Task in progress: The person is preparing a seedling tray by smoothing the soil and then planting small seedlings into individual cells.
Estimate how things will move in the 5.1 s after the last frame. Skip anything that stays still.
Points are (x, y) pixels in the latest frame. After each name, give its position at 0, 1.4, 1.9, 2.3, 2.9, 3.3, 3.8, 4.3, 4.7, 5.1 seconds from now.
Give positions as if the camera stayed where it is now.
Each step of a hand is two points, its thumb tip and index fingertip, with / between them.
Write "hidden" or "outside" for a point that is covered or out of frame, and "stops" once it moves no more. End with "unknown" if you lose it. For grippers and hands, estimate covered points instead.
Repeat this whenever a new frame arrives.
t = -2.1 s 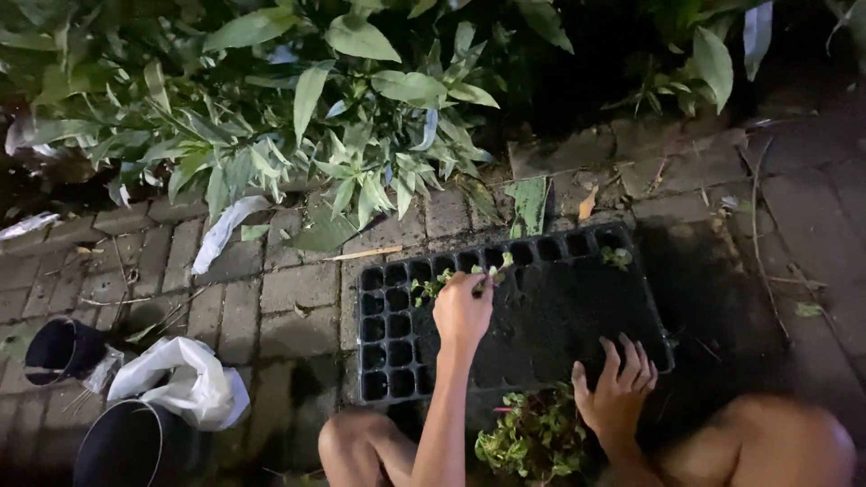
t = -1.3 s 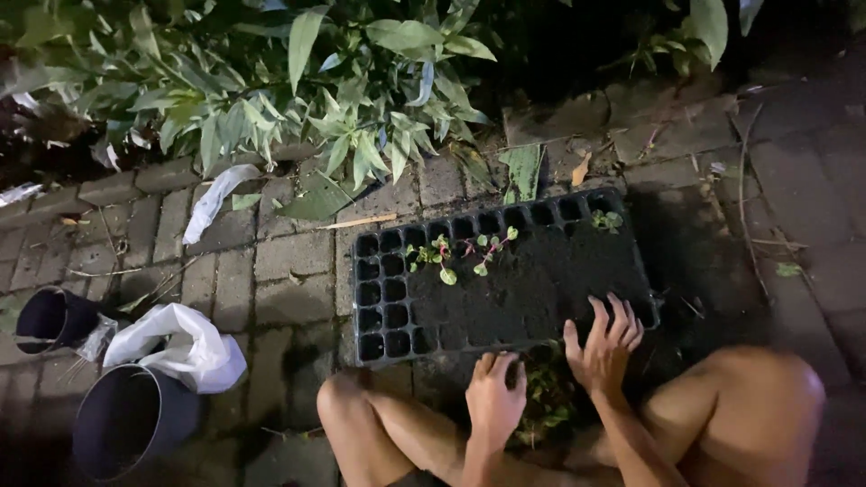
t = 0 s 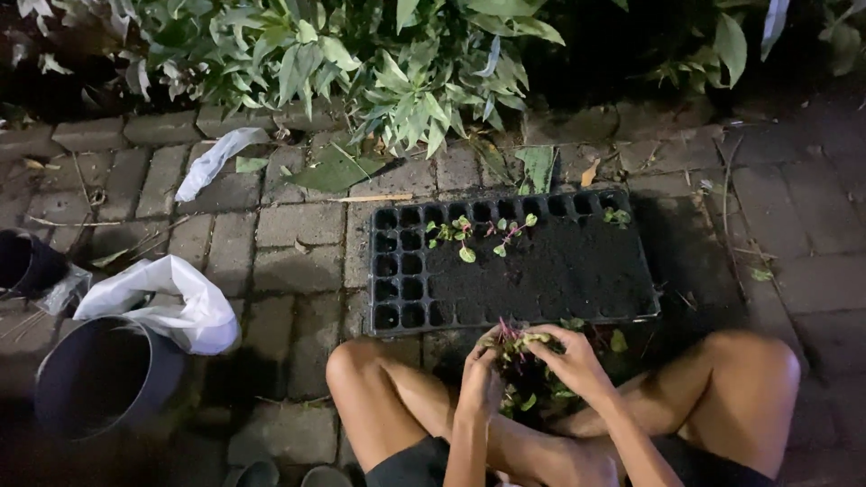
small green seedling: hidden hidden hidden (593, 316) (589, 277) (587, 252) (584, 223) stops
seedling with yellow-green leaves: hidden hidden hidden hidden hidden hidden hidden (593, 355) (513, 383) (507, 392)
left hand: (497, 350)/(504, 326) (545, 329)/(558, 319) (539, 364)/(556, 354) (462, 354)/(478, 349) (430, 375)/(473, 365) (430, 373)/(471, 357) (433, 368)/(474, 355) (433, 365)/(472, 353) (461, 370)/(491, 358) (489, 385)/(506, 371)
right hand: (529, 346)/(525, 339) (633, 358)/(633, 343) (597, 356)/(596, 343) (599, 331)/(602, 318) (598, 235)/(600, 232) (586, 236)/(586, 233) (578, 369)/(592, 366) (598, 376)/(607, 353) (529, 401)/(529, 384) (519, 410)/(510, 369)

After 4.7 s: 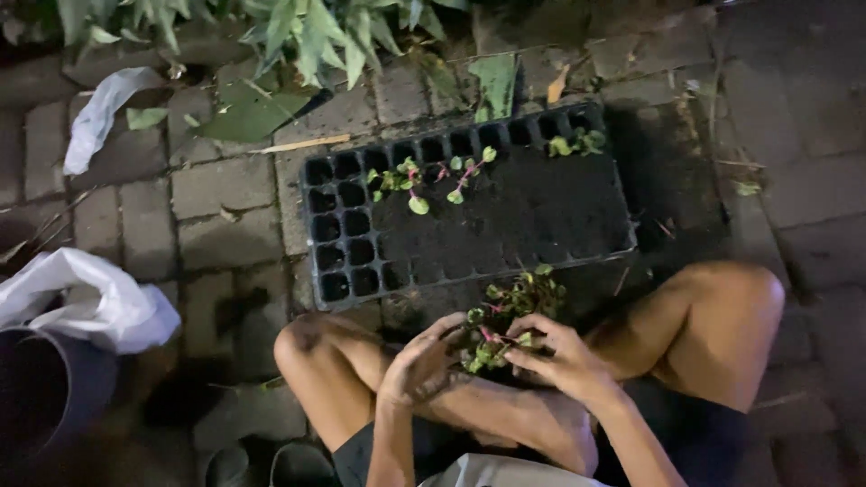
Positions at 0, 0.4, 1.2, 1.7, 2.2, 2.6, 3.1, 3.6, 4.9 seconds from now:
seedling with yellow-green leaves: (492, 341) (487, 352) (552, 221) (522, 165) (492, 165) (521, 168) stops
tiny red-stemmed cutting: hidden hidden hidden hidden hidden hidden (544, 293) (535, 295) (549, 159)
left hand: (433, 337)/(466, 315) (466, 346)/(484, 327) (444, 340)/(471, 315) (444, 332)/(472, 308) (440, 334)/(470, 309) (441, 333)/(469, 309) (442, 335)/(465, 310) (440, 334)/(466, 307) (444, 329)/(466, 303)
right hand: (511, 358)/(509, 339) (501, 371)/(488, 326) (567, 230)/(565, 214) (531, 170)/(527, 161) (506, 181)/(503, 165) (539, 292)/(540, 274) (538, 308)/(543, 293) (545, 304)/(532, 294) (542, 165)/(542, 157)

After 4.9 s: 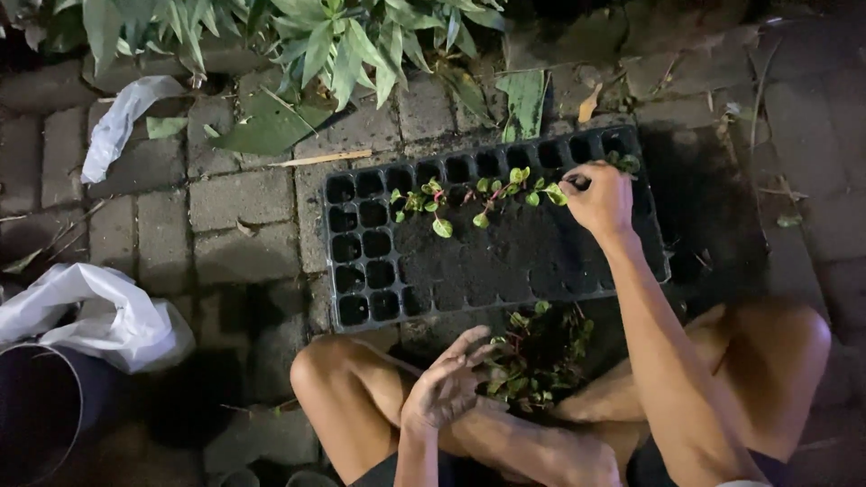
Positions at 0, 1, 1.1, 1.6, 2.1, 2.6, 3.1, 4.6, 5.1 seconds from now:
small red-stemmed sprig: hidden hidden hidden hidden hidden (573, 343) (602, 297) (632, 213) (632, 213)
small leafy seedling: hidden hidden hidden hidden hidden hidden (488, 339) (471, 336) (582, 218)
left hand: (461, 359)/(484, 331) (456, 359)/(477, 331) (459, 352)/(472, 328) (470, 376)/(482, 332) (485, 344)/(470, 315) (540, 356)/(540, 333) (466, 346)/(469, 334) (465, 344)/(465, 327) (465, 346)/(467, 316)
right hand: (566, 188)/(566, 179) (551, 324)/(555, 309) (561, 320)/(570, 304) (550, 376)/(519, 333) (570, 328)/(565, 318) (569, 338)/(556, 332) (593, 309)/(588, 302) (483, 346)/(485, 328) (581, 239)/(588, 237)

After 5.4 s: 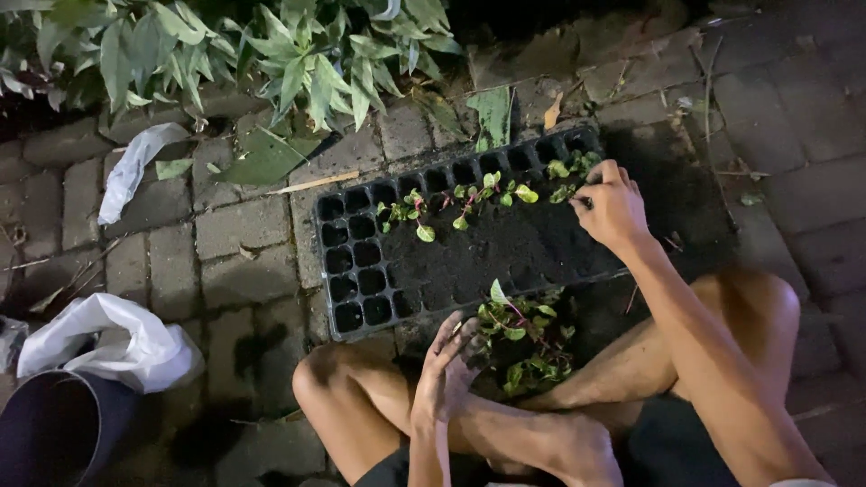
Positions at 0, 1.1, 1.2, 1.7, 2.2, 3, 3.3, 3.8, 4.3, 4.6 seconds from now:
large branching pink-stemmed seedling: (511, 311) (527, 272) (538, 243) (546, 219) (499, 346) (561, 192) (548, 184) (545, 178) (553, 185) (553, 185)
left hand: (458, 340)/(460, 314) (453, 339)/(458, 310) (452, 340)/(457, 310) (454, 337)/(459, 308) (483, 339)/(484, 323) (469, 335)/(474, 308) (466, 336)/(473, 308) (461, 332)/(469, 307) (466, 331)/(467, 308) (458, 337)/(461, 311)
right hand: (578, 204)/(581, 202) (542, 270)/(543, 261) (555, 243)/(557, 234) (569, 219)/(564, 212) (514, 333)/(510, 321) (575, 200)/(572, 190) (564, 193)/(560, 189) (549, 224)/(547, 204) (532, 306)/(532, 299) (532, 312)/(534, 303)

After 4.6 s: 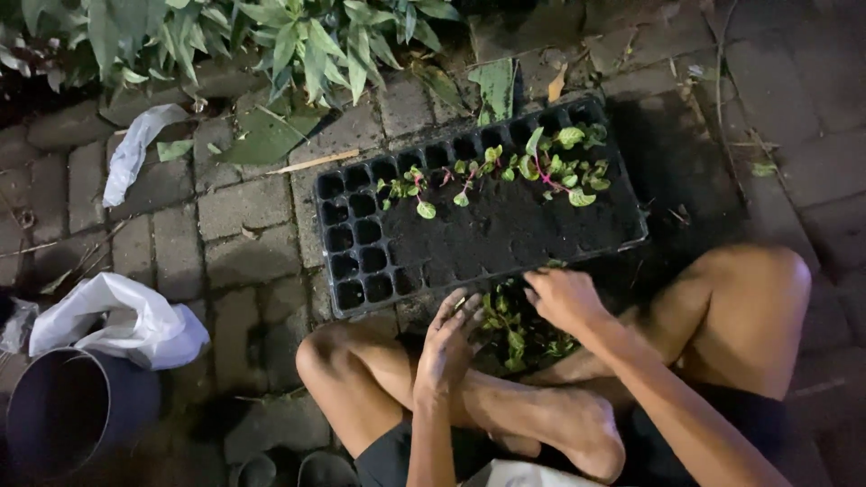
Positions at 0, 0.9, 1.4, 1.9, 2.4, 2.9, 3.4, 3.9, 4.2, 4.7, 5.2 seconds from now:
small dull-green seedling: (549, 273) (560, 234) (534, 178) (534, 185) (534, 191) stops
seedling with veined green leaves: hidden hidden hidden hidden (506, 308) (487, 293) (529, 255) (466, 199) (485, 187) (483, 199) (483, 199)
left hand: (458, 318)/(461, 293) (462, 314)/(467, 289) (464, 314)/(470, 289) (468, 310)/(474, 286) (456, 300)/(458, 280) (489, 309)/(477, 293) (524, 267)/(514, 262) (463, 206)/(456, 203) (480, 207)/(473, 196) (455, 301)/(459, 285) (463, 320)/(465, 307)
right hand: (533, 292)/(536, 283) (555, 222)/(549, 214) (545, 184)/(533, 176) (525, 191)/(523, 191) (507, 319)/(506, 299) (503, 302)/(500, 282) (534, 266)/(533, 249) (600, 273)/(593, 264) (593, 289)/(590, 277) (572, 290)/(568, 284) (569, 293)/(568, 273)

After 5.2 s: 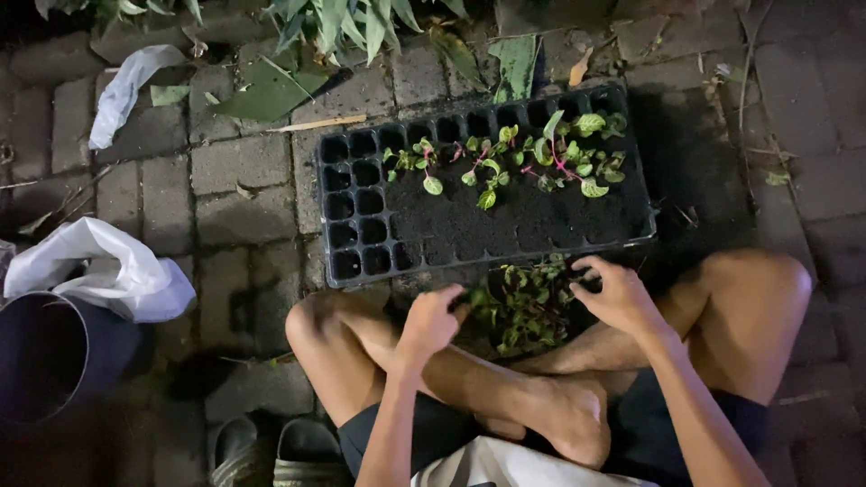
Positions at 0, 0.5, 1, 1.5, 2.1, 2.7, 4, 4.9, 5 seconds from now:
leafy magenta-stemmed seedling: (478, 299) (468, 292) (457, 267) (435, 182) (453, 173) (460, 180) stops
thin pink-stemmed cutting: hidden hidden hidden hidden hidden hidden (509, 280) (472, 259) (450, 236)
left hand: (461, 307)/(464, 294) (472, 300)/(467, 303) (467, 261)/(459, 266) (440, 188)/(433, 176) (449, 193)/(444, 191) (480, 289)/(485, 273) (485, 285)/(489, 283) (459, 267)/(461, 258) (437, 248)/(438, 240)
right hand: (572, 290)/(573, 269) (564, 286)/(566, 279) (567, 271)/(565, 263) (561, 267)/(562, 262) (558, 268)/(561, 264) (531, 299)/(532, 284) (536, 285)/(539, 261) (486, 252)/(481, 247) (463, 230)/(456, 226)

